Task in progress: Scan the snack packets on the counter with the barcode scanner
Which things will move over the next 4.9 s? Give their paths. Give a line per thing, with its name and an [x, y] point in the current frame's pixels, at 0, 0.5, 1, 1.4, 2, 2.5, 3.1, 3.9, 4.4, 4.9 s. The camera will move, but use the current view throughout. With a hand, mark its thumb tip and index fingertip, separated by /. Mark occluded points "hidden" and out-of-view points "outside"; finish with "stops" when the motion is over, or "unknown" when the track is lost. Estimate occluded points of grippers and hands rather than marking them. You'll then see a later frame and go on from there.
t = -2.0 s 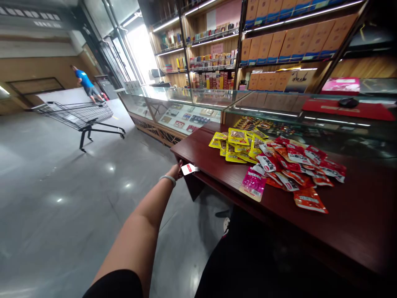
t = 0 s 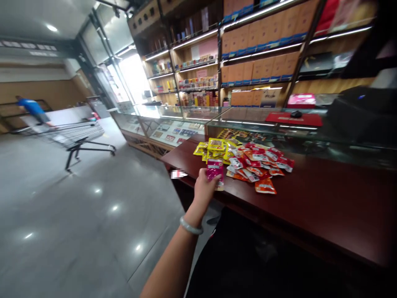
barcode scanner: hidden outside [371, 197] [385, 171] [352, 163] [364, 160] [347, 157] [339, 157] [321, 156] [333, 153]
pink snack packet: [215, 173] [297, 162] [325, 156] [375, 157] stops
red and white snack packet: hidden hidden hidden [283, 157] [306, 154] [336, 152] [340, 153] [340, 153] hidden hidden
red and white snack packet: hidden hidden hidden hidden hidden [277, 147] [308, 146] [382, 139] stops
red and white snack packet: hidden hidden hidden hidden hidden hidden hidden hidden [286, 135] [316, 142]
left hand: [218, 175]/[209, 173] [295, 169]/[283, 164] [313, 159]/[304, 161] [322, 162]/[318, 158] [298, 164]/[290, 156] [319, 165]/[312, 157] [290, 159]/[282, 151] [286, 153]/[274, 144] [268, 154]/[261, 147] [298, 162]/[292, 153]

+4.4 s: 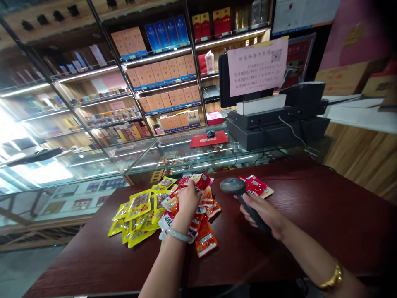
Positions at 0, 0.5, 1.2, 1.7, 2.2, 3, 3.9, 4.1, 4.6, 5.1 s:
barcode scanner: [236, 190] [242, 185] [231, 194] [238, 190] [237, 189] [244, 184] [245, 198] [249, 196] [252, 194] [255, 192]
red and white snack packet: [202, 182] [226, 183] [246, 183] [246, 183] [246, 183] hidden hidden hidden hidden hidden
orange snack packet: hidden hidden [211, 189] [214, 185] [247, 210] stops
orange snack packet: hidden hidden hidden hidden [215, 183] hidden [235, 189] [235, 189] hidden hidden
orange snack packet: hidden hidden hidden hidden hidden hidden hidden [227, 197] [231, 189] [251, 183]
left hand: [203, 192]/[195, 186] [228, 191]/[221, 182] [215, 196]/[205, 192] [218, 192]/[211, 188] [219, 190]/[208, 183] unknown
right hand: [242, 193]/[239, 201] [248, 188]/[245, 197] [236, 196]/[235, 204] [244, 192]/[240, 200] [242, 190]/[238, 198] [249, 187]/[247, 197] [252, 203]/[251, 213] [257, 201]/[254, 211] [260, 200]/[256, 208] [262, 198]/[259, 208]

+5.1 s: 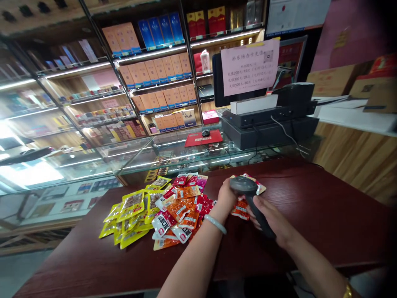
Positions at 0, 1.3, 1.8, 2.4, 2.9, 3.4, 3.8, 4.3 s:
barcode scanner: [246, 190] [237, 199] [227, 202] [233, 195] [240, 194] [236, 198] [219, 209] [221, 208]
orange snack packet: [243, 181] [255, 174] stops
red and white snack packet: [205, 205] [228, 183] [218, 203] [218, 203] hidden hidden hidden hidden
orange snack packet: hidden hidden hidden [211, 187] [231, 187] [239, 184] stops
orange snack packet: hidden hidden hidden hidden [197, 204] [219, 192] [231, 192] [231, 192]
left hand: [239, 191]/[235, 181] [222, 182]/[219, 176] [197, 200]/[187, 191] [215, 198]/[205, 187] [235, 201]/[225, 187] [219, 196]/[218, 185] [184, 210]/[169, 203] [188, 211]/[177, 192]
right hand: [252, 196]/[250, 206] [244, 207]/[242, 216] [234, 208]/[235, 217] [240, 202]/[240, 211] [248, 201]/[241, 206] [244, 204]/[242, 213] [226, 214]/[227, 222] [227, 214]/[227, 221]

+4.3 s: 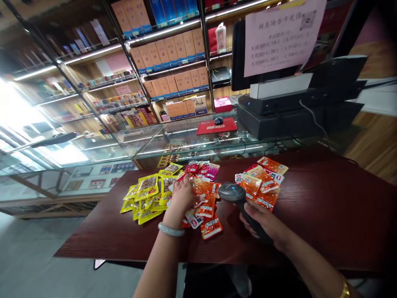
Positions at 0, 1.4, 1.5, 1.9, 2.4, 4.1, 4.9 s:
barcode scanner: [235, 197] [248, 188] [249, 187] [254, 188] [251, 192] [264, 191] [248, 207]
orange snack packet: hidden [223, 176] [229, 172] [261, 173] [261, 173] hidden hidden
orange snack packet: hidden hidden hidden hidden [221, 190] [259, 174] [274, 180]
orange snack packet: hidden hidden hidden hidden hidden [210, 204] [219, 193]
left hand: [199, 196]/[188, 178] [217, 179]/[213, 185] [225, 177]/[223, 180] [238, 197]/[229, 184] [228, 193]/[213, 184] [255, 186]/[251, 175] [215, 204]/[208, 200]
right hand: [242, 204]/[241, 210] [258, 195]/[253, 205] [260, 194]/[255, 205] [264, 196]/[261, 208] [261, 199]/[259, 211] [274, 201]/[263, 203] [259, 217]/[255, 226]

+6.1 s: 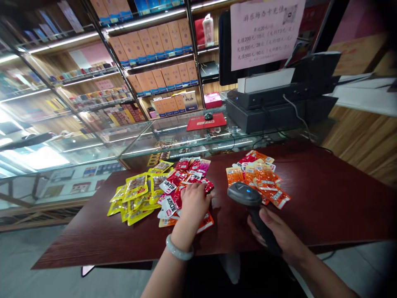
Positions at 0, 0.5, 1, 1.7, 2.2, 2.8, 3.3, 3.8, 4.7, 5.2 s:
barcode scanner: [247, 200] [237, 192] [233, 179] [227, 160] [230, 159] [226, 162] [224, 157] [226, 161] [223, 167] [224, 173]
red and white snack packet: hidden hidden [196, 159] [211, 158] [224, 154] stops
pink snack packet: [203, 167] [203, 167] [203, 167] [203, 167] [203, 167] [208, 163] [211, 161] [227, 149] [222, 142] [222, 142]
left hand: [211, 193]/[205, 186] [209, 190]/[198, 183] [204, 185]/[202, 181] [211, 171]/[208, 173] [222, 170]/[221, 169] [204, 164]/[202, 163] [209, 168]/[208, 168] [224, 173]/[222, 166] [205, 181]/[203, 182] [201, 169]/[201, 174]
right hand: [258, 208]/[255, 223] [244, 199]/[239, 204] unknown

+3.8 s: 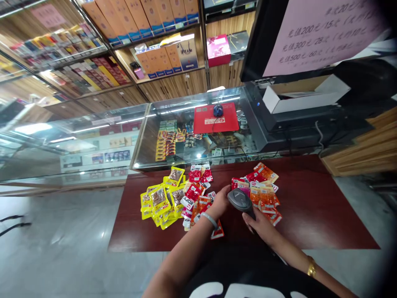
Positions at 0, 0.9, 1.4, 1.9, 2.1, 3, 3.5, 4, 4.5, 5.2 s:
barcode scanner: [241, 202] [239, 208] [239, 210] [238, 210] [237, 210] [234, 212] [232, 213] [239, 209] [241, 208] [237, 208]
red and white snack packet: hidden hidden [218, 185] [218, 184] [237, 176] stops
orange snack packet: hidden hidden hidden hidden hidden [203, 199] [212, 192] [240, 186] stops
left hand: [235, 197]/[233, 186] [217, 196]/[215, 194] [214, 185]/[213, 188] [217, 184]/[216, 187] [221, 189]/[218, 187] [204, 202]/[204, 202] [209, 191]/[210, 194] [226, 199]/[219, 196] [215, 204]/[214, 201] [222, 202]/[222, 198]
right hand: [243, 212]/[238, 206] [241, 218]/[237, 208] [240, 221]/[238, 209] [240, 221]/[237, 209] [238, 221]/[235, 209] [236, 224]/[233, 215] [236, 225]/[231, 212] [241, 220]/[236, 209] [243, 218]/[239, 210] [239, 220]/[234, 207]

